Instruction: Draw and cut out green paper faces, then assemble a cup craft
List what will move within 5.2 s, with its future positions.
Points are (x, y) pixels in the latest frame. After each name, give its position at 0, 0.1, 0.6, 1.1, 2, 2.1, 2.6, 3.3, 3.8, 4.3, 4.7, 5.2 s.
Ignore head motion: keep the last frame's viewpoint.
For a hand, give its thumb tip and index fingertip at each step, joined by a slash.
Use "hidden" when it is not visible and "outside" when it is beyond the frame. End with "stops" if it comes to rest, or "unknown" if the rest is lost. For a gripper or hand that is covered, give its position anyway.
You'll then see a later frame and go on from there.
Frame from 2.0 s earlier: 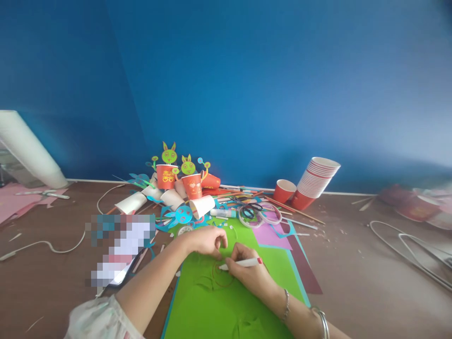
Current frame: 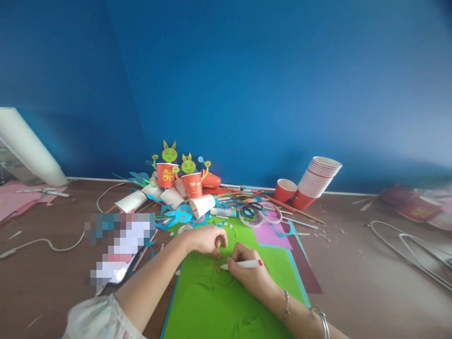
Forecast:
white marker with red end: (242, 265) (242, 265) (242, 264) (241, 265) (240, 264) (240, 264) (241, 265) (255, 256) (251, 251) (250, 259) (251, 259) (248, 265)
right hand: (228, 261)/(236, 266) (229, 261)/(236, 267) (228, 261)/(235, 266) (228, 261)/(234, 267) (227, 260)/(234, 267) (226, 260)/(233, 267) (227, 261)/(234, 266) (238, 247)/(246, 254) (236, 246)/(241, 253) (236, 256)/(242, 260) (236, 256)/(243, 260) (234, 262)/(240, 267)

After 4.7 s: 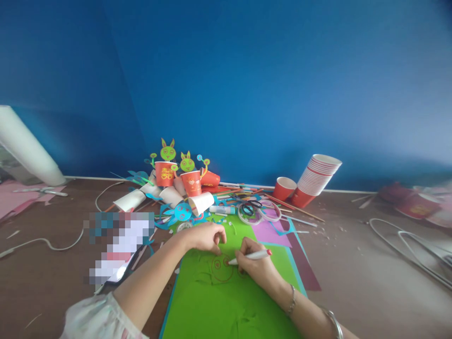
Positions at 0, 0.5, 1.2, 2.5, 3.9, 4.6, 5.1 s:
white marker with red end: (250, 257) (247, 262) (246, 263) (247, 262) (246, 263) stops
right hand: (236, 254)/(242, 258) (233, 260)/(239, 265) (233, 261)/(240, 267) (235, 261)/(242, 266) (232, 261)/(239, 266) stops

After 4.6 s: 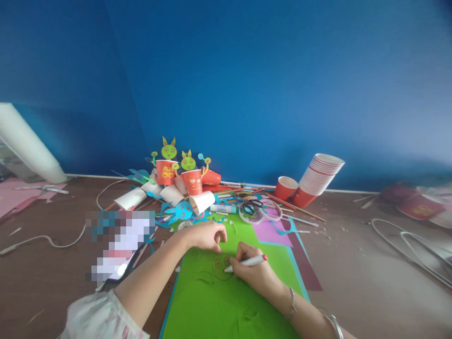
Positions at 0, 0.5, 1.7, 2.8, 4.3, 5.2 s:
white marker with red end: (246, 263) (245, 263) (246, 263) (247, 263) (245, 249) (251, 247)
right hand: (231, 261)/(239, 265) (230, 261)/(237, 266) (231, 261)/(239, 267) (233, 261)/(240, 265) (232, 247)/(239, 252) (237, 242)/(244, 249)

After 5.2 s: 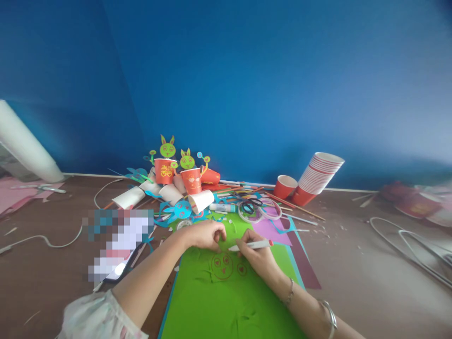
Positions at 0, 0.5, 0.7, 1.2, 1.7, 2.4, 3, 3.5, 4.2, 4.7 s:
white marker with red end: (250, 246) (248, 247) (249, 248) (252, 246) (241, 253) (239, 253) (238, 254) (238, 254) (248, 245) (248, 262)
right hand: (237, 241)/(244, 248) (235, 243)/(242, 250) (236, 245)/(243, 250) (238, 238)/(244, 248) (228, 250)/(235, 254) (226, 251)/(233, 255) (225, 251)/(231, 255) (224, 252)/(231, 256) (235, 237)/(239, 246) (231, 259)/(239, 264)

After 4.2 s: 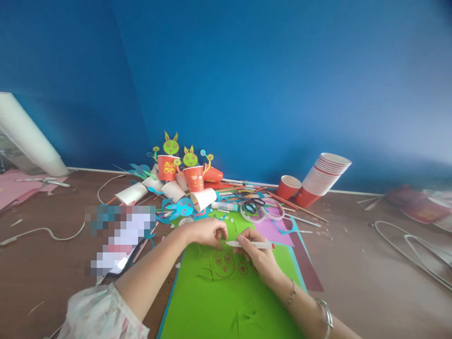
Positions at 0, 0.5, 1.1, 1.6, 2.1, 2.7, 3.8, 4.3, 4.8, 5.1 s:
white marker with red end: (250, 245) (250, 261) (247, 262) (249, 262) (252, 255) (248, 251) (251, 248) (245, 251) stops
right hand: (237, 236)/(241, 245) (232, 258)/(241, 263) (231, 259)/(239, 265) (232, 260)/(240, 265) (235, 250)/(243, 256) (234, 246)/(244, 252) (237, 242)/(246, 250) (232, 246)/(240, 251) stops

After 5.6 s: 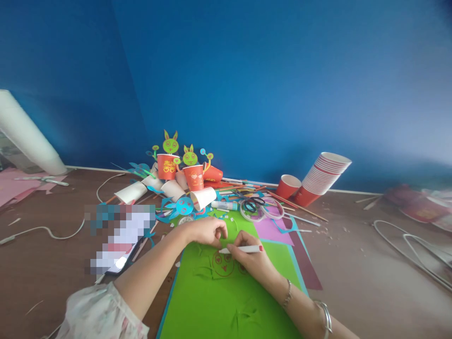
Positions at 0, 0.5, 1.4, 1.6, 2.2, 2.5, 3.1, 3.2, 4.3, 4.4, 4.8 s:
white marker with red end: (241, 250) (239, 251) (253, 245) (254, 248) (259, 243) (262, 236) (268, 230) (270, 230) hidden hidden (224, 204)
left hand: (223, 252)/(226, 241) (222, 252)/(226, 241) (220, 250)/(225, 240) (219, 250)/(225, 240) (224, 247)/(226, 239) (232, 221)/(229, 230) (219, 266)/(207, 275) (223, 220)/(226, 227) (246, 240)/(248, 219) (241, 232)/(244, 215) (208, 223)/(219, 202)
right hand: (228, 246)/(236, 251) (226, 247)/(234, 252) (240, 239)/(246, 246) (240, 244)/(247, 249) (248, 233)/(253, 245) (254, 227)/(257, 236) (264, 218)/(262, 228) (265, 218)/(264, 229) unknown

